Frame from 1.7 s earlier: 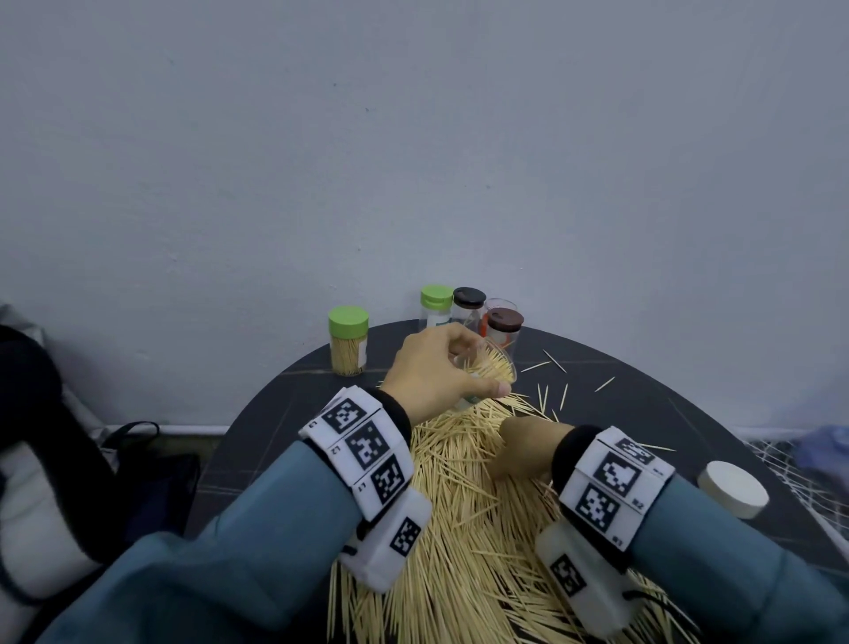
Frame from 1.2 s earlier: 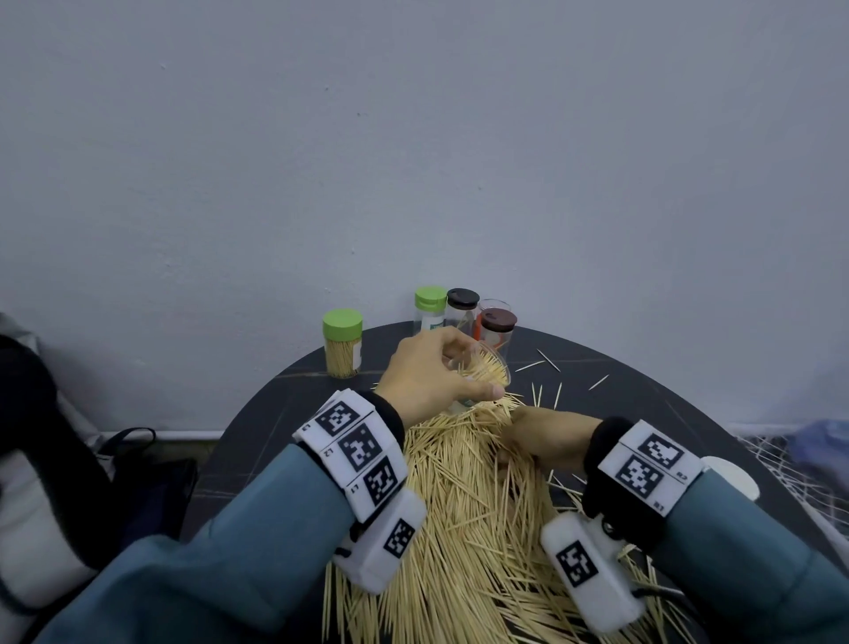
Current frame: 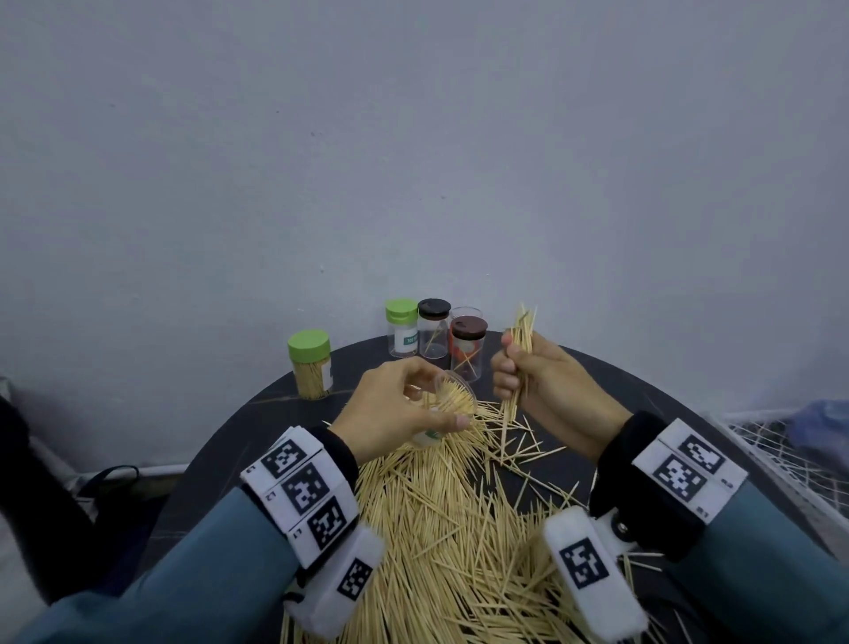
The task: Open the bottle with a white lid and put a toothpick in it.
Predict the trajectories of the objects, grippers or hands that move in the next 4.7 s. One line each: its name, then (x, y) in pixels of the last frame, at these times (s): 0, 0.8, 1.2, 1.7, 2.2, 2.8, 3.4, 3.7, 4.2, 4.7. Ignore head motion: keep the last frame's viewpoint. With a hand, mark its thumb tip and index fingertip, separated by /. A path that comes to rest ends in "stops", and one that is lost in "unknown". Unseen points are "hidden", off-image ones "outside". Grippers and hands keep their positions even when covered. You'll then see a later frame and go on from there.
clear open toothpick bottle: (444, 405) (467, 421) (464, 418) (443, 387) (436, 388) (437, 387) (436, 377) (421, 358) (415, 345) (420, 350)
bunch of toothpicks: (519, 361) (488, 364) (470, 392) hidden hidden hidden hidden hidden hidden hidden
left hand: (475, 417)/(452, 377) (502, 405)/(479, 375) (496, 404)/(475, 378) (473, 414)/(458, 357) (471, 425)/(455, 362) (468, 424)/(454, 363) (462, 407)/(443, 357) (445, 377)/(418, 335) (440, 362)/(414, 325) (445, 366)/(420, 325)
right hand: (505, 343)/(501, 340) (476, 347)/(455, 346) (476, 356)/(459, 377) (465, 369)/(466, 360) (454, 392)/(462, 390) (459, 388)/(455, 376) (469, 369)/(468, 362) (454, 412)/(466, 390) (446, 434)/(462, 416) (459, 421)/(474, 417)

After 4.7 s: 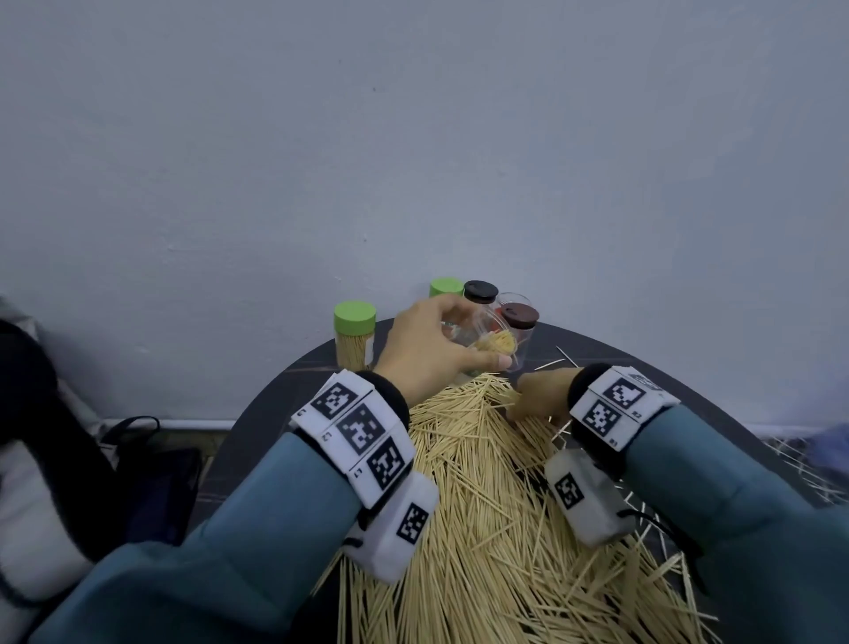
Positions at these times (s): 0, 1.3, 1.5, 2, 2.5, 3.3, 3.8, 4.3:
clear open toothpick bottle: (487, 337) (506, 386) (515, 393) (532, 406) (524, 407) (518, 403) (523, 404) (497, 366)
bunch of toothpicks: hidden (594, 357) (611, 328) (574, 352) (555, 363) (530, 374) (530, 377) hidden
left hand: (516, 357)/(487, 310) (555, 387)/(511, 355) (539, 414)/(518, 375) (567, 423)/(541, 362) (565, 413)/(534, 355) (564, 401)/(521, 355) (570, 413)/(529, 359) (528, 412)/(514, 343)
right hand: (506, 412)/(518, 409) (583, 335)/(587, 329) (604, 302)/(611, 297) (573, 324)/(562, 321) (555, 336)/(520, 331) (554, 339)/(509, 334) (546, 347)/(523, 339) (529, 369)/(533, 365)

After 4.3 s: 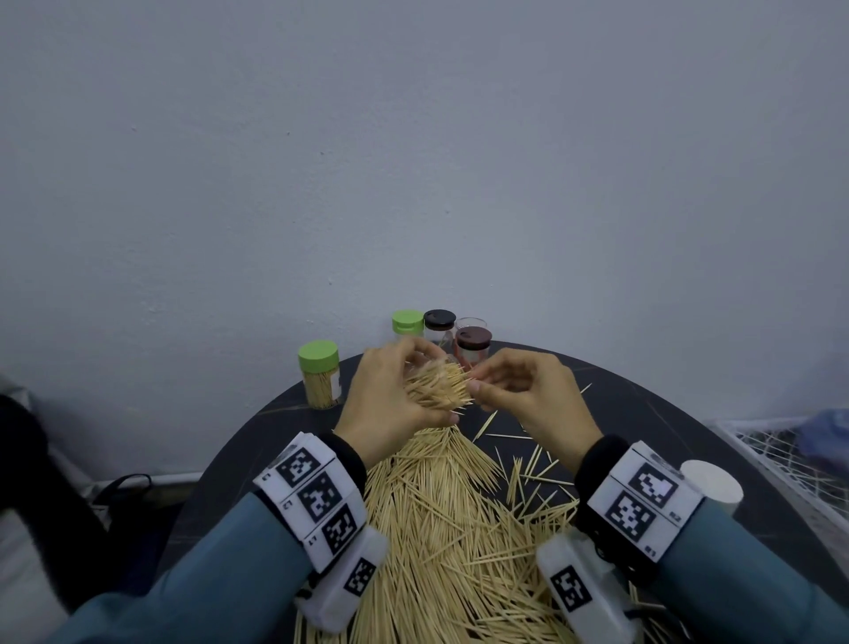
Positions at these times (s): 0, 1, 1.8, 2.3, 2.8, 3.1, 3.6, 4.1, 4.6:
clear open toothpick bottle: (435, 385) (443, 394) (441, 389) (426, 379) (416, 370) (413, 368) (417, 368) (421, 375) (440, 414)
bunch of toothpicks: hidden hidden hidden hidden hidden hidden hidden (486, 446) (516, 396)
left hand: (468, 425)/(448, 363) (474, 432)/(455, 370) (466, 424)/(445, 367) (453, 407)/(426, 354) (444, 393)/(415, 348) (442, 390)/(411, 345) (444, 392)/(416, 345) (449, 401)/(424, 352) (459, 442)/(449, 387)
right hand: (465, 384)/(469, 381) (469, 381)/(476, 386) (463, 383)/(468, 378) (469, 410)/(474, 406) (441, 457)/(460, 434) (443, 455)/(455, 440) (453, 437)/(463, 434) (471, 423)/(463, 416) (515, 363)/(511, 363)

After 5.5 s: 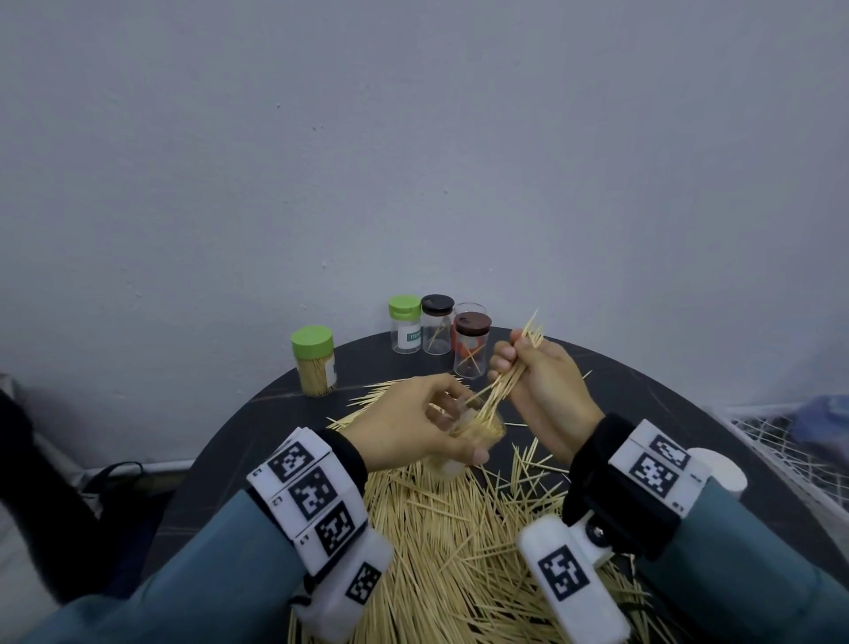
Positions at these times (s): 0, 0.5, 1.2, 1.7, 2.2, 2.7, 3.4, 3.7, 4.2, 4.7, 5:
clear open toothpick bottle: (467, 441) (461, 425) (453, 412) (443, 395) (423, 367) (428, 380) (422, 374) (434, 384) (431, 387) (435, 395) (429, 382)
bunch of toothpicks: (508, 376) (487, 376) (469, 379) (453, 380) hidden hidden hidden hidden hidden hidden hidden
left hand: (488, 454)/(481, 397) (489, 420)/(476, 375) (487, 415)/(464, 375) (474, 411)/(455, 358) (451, 401)/(434, 342) (452, 416)/(444, 354) (450, 407)/(435, 348) (458, 422)/(450, 362) (456, 422)/(445, 363) (460, 429)/(451, 370) (451, 415)/(439, 355)
right hand: (515, 334)/(506, 336) (486, 343)/(468, 341) (482, 342)/(455, 351) (466, 350)/(447, 329) (454, 371)/(453, 363) (462, 377)/(461, 375) (452, 382)/(455, 380) (463, 381)/(462, 378) (451, 384)/(458, 384) (451, 389)/(450, 382) (471, 383)/(472, 378)

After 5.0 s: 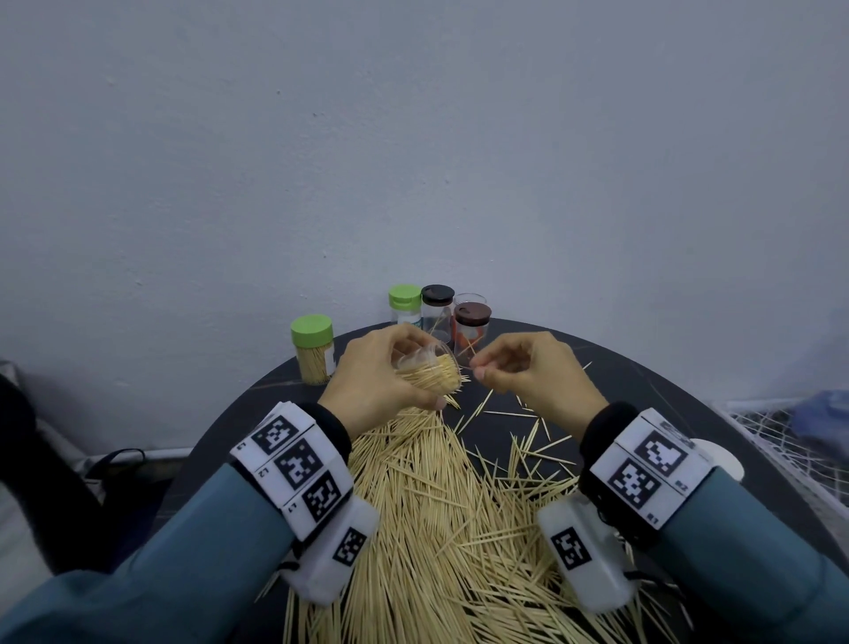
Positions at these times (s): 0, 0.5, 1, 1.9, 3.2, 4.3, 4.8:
clear open toothpick bottle: (427, 370) (353, 314) (354, 299) (384, 309) (413, 331) (413, 336) (414, 339)
left hand: (450, 403)/(437, 344) (380, 335)/(358, 291) (377, 315)/(357, 271) (407, 330)/(388, 284) (435, 354)/(421, 306) (433, 361)/(420, 307) (432, 366)/(420, 311)
right hand: (470, 372)/(470, 367) (424, 417)/(422, 371) (364, 423)/(373, 370) (501, 367)/(504, 336) (528, 384)/(549, 390) (460, 406)/(468, 393) (484, 414)/(486, 407)

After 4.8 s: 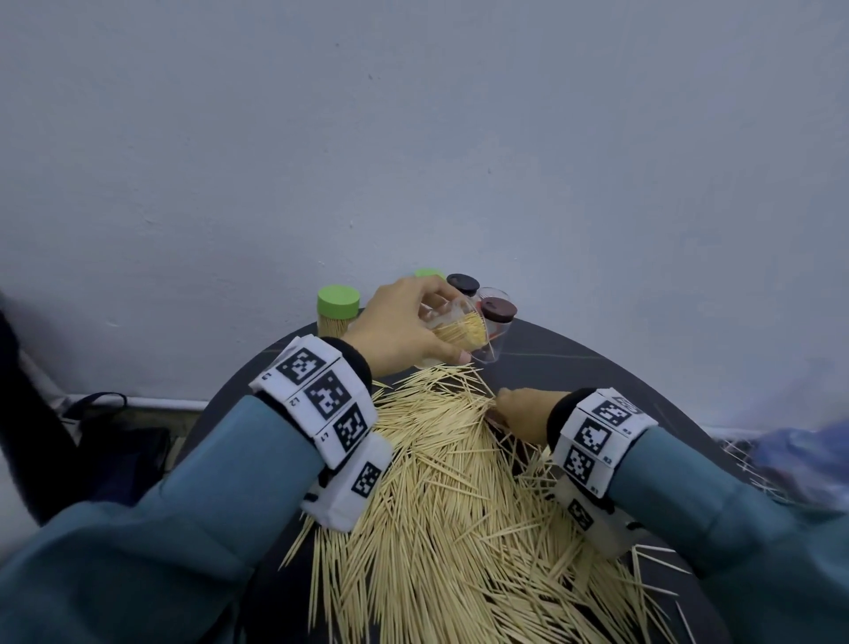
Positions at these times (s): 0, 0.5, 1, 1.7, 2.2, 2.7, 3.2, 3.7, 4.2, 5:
clear open toothpick bottle: (456, 329) (460, 347) (447, 370) (462, 402) (478, 416) (488, 402) (490, 393) (506, 385) (491, 376) (469, 351)
bunch of toothpicks: hidden (516, 389) (508, 386) (498, 417) (501, 406) (507, 380) hidden hidden hidden hidden
left hand: (475, 359)/(465, 301) (477, 378)/(471, 322) (460, 405)/(468, 351) (475, 439)/(495, 387) (502, 447)/(509, 390) (510, 423)/(506, 372) (512, 408)/(506, 367) (526, 383)/(523, 326) (515, 372)/(510, 328) (497, 358)/(477, 321)
right hand: (502, 411)/(501, 404) (528, 400)/(535, 423) (515, 401)/(530, 417) (520, 436)/(534, 447) (506, 413)/(514, 421) (519, 366)/(518, 358) (556, 331)/(532, 332) (546, 307)/(549, 293) (515, 333)/(490, 321) (506, 496)/(511, 461)

